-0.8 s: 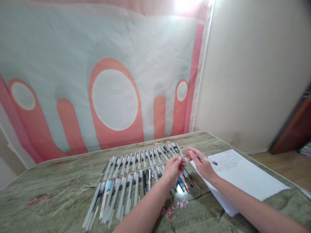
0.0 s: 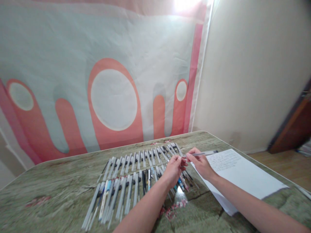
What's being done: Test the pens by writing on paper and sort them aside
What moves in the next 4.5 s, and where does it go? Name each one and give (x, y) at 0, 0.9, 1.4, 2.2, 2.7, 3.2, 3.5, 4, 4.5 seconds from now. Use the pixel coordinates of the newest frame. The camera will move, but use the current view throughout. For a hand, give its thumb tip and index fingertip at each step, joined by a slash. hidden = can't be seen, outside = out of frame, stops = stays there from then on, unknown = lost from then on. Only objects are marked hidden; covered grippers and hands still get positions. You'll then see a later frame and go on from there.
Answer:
clear pen with dark end: (201, 154) (201, 154) (202, 154) (206, 149) (214, 168) (226, 183) (212, 169) (194, 141) (189, 146)
white paper with handwriting: (238, 178) (238, 178) (221, 166) (211, 159) (218, 169) (231, 186) (237, 191) (239, 182) (239, 182)
left hand: (182, 156)/(182, 160) (182, 157)/(182, 161) (182, 157)/(182, 161) (215, 201)/(211, 187) (220, 209)/(210, 190) (225, 219)/(218, 201) (225, 219)/(221, 203) (228, 224)/(223, 207) (196, 169)/(196, 168)
right hand: (188, 154)/(190, 158) (188, 155)/(189, 158) (187, 156)/(188, 158) (197, 147)/(192, 147) (210, 166)/(206, 159) (223, 180)/(217, 172) (208, 171)/(201, 161) (188, 145)/(187, 140) (182, 148)/(180, 139)

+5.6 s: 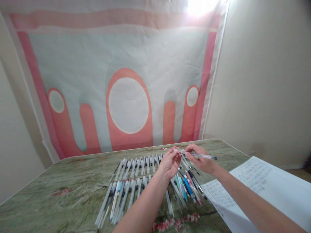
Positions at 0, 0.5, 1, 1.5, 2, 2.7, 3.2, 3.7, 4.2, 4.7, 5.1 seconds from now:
clear pen with dark end: (199, 155) (197, 159) (197, 161) (185, 150) (205, 138) (218, 147) stops
left hand: (177, 151)/(175, 148) (177, 149)/(176, 147) (179, 149)/(178, 148) (167, 147)/(163, 145) (203, 176)/(204, 170) (226, 217)/(218, 215) (201, 180)/(200, 182) (187, 170)/(186, 172) stops
right hand: (188, 154)/(187, 154) (187, 156)/(185, 155) (186, 159)/(184, 158) (189, 160)/(187, 159) (208, 146)/(209, 148) (220, 152)/(223, 154) (207, 154)/(210, 157) (199, 174)/(200, 175) (198, 177)/(201, 180) (197, 178)/(201, 180) (197, 172)/(201, 177)

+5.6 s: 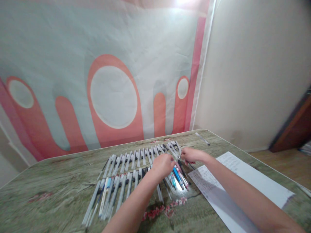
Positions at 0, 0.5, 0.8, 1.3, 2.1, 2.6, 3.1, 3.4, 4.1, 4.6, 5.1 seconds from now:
clear pen with black grip: (183, 170) (182, 168) (176, 157) (176, 154) (176, 155) (171, 150) (170, 151) (170, 151) (170, 151) (171, 153) (173, 153)
thin pen refill: hidden hidden (189, 159) (188, 133) (188, 135) (183, 145) hidden hidden hidden hidden hidden
left hand: (176, 163)/(173, 163) (176, 162)/(172, 162) (181, 159)/(177, 153) (180, 159)/(179, 148) (178, 158)/(179, 148) (174, 153)/(175, 145) (174, 154)/(174, 145) (174, 154)/(174, 145) (173, 154)/(174, 145) (173, 156)/(176, 148) (173, 156)/(177, 150)
right hand: (183, 159)/(186, 164) (181, 164)/(185, 167) (182, 154)/(185, 158) (190, 130)/(188, 128) (191, 130)/(188, 128) (183, 145)/(182, 146) (182, 158)/(180, 159) (181, 159)/(180, 159) (182, 150)/(180, 150) (184, 142)/(180, 141) (184, 145)/(180, 144)

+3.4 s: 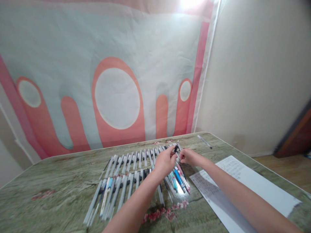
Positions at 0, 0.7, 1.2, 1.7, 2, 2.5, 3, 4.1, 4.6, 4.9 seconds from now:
clear pen with black grip: (173, 152) (173, 152) (174, 154) (176, 154) (176, 155) (177, 154) (177, 154) (179, 143) (212, 151) (220, 170)
left hand: (176, 156)/(176, 147) (175, 156)/(176, 147) (175, 158)/(178, 150) (175, 158)/(179, 152) (175, 159)/(180, 152) (175, 158)/(180, 151) (175, 158)/(180, 152) (200, 177)/(197, 171) outside/(224, 208) outside/(225, 205)
right hand: (183, 161)/(182, 161) (184, 152)/(182, 152) (187, 144)/(183, 143) (186, 147)/(182, 146) (184, 151)/(180, 149) (183, 149)/(180, 146) (183, 152)/(183, 150) (188, 145)/(188, 145) (202, 162)/(201, 161) (209, 176)/(210, 177)

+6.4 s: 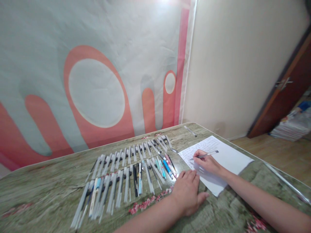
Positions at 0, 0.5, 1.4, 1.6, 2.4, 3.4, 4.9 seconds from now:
clear pen with black grip: (205, 155) (206, 156) (206, 156) (206, 156) (181, 148) (178, 161) (174, 157)
right hand: (196, 159)/(196, 160) (197, 161)/(198, 163) (197, 161)/(199, 163) (198, 161)/(199, 163) (176, 151)/(175, 146) (173, 155)/(170, 149) (173, 160)/(169, 153)

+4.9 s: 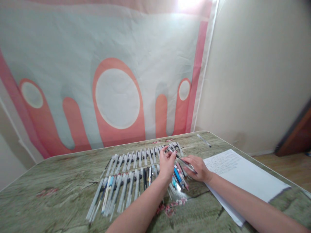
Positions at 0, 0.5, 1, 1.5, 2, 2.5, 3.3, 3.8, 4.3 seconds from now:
white paper with handwriting: (240, 181) (240, 181) (240, 181) (240, 181) (243, 172) (243, 173) (235, 177) stops
clear pen with black grip: (187, 165) (186, 165) (185, 165) (180, 160) (184, 143) (189, 140) (199, 139) stops
left hand: (176, 153)/(169, 148) (179, 155)/(169, 148) (179, 156)/(169, 149) (174, 153)/(165, 146) (207, 185)/(203, 166) (230, 230)/(227, 205) (222, 217)/(221, 208) (223, 218)/(221, 208) unknown
right hand: (186, 168)/(182, 160) (187, 169)/(182, 163) (187, 169)/(182, 164) (185, 168)/(180, 160) (192, 151)/(191, 149) (196, 146)/(196, 146) (203, 142)/(205, 143) stops

